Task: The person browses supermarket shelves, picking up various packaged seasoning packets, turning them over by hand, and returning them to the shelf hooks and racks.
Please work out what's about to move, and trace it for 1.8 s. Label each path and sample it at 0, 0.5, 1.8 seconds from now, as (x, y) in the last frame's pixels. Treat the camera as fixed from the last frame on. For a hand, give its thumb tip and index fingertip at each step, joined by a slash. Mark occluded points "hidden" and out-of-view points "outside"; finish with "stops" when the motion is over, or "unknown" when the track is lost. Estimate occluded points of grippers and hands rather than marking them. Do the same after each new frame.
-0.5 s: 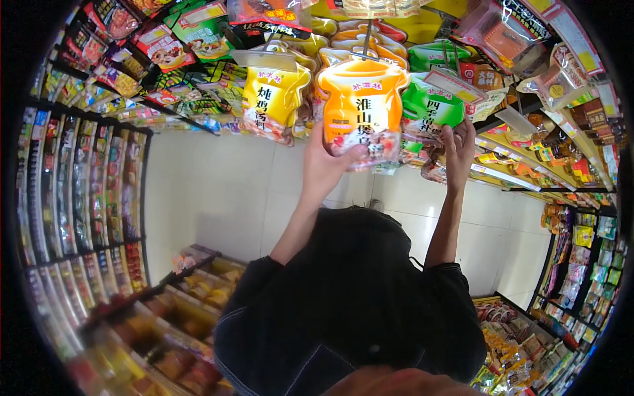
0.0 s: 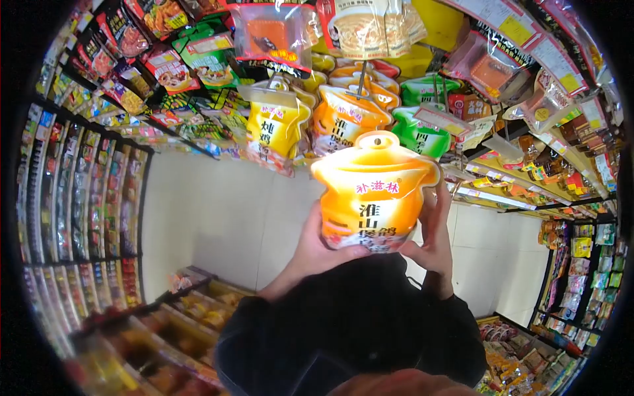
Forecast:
orange soup seasoning packet: (374, 196) (384, 75) (384, 43)
left hand: (361, 247)/(343, 191) (376, 71)/(391, 23) (376, 70)/(379, 33)
right hand: (404, 230)/(427, 174) (413, 86)/(435, 39) (419, 51)/(445, 28)

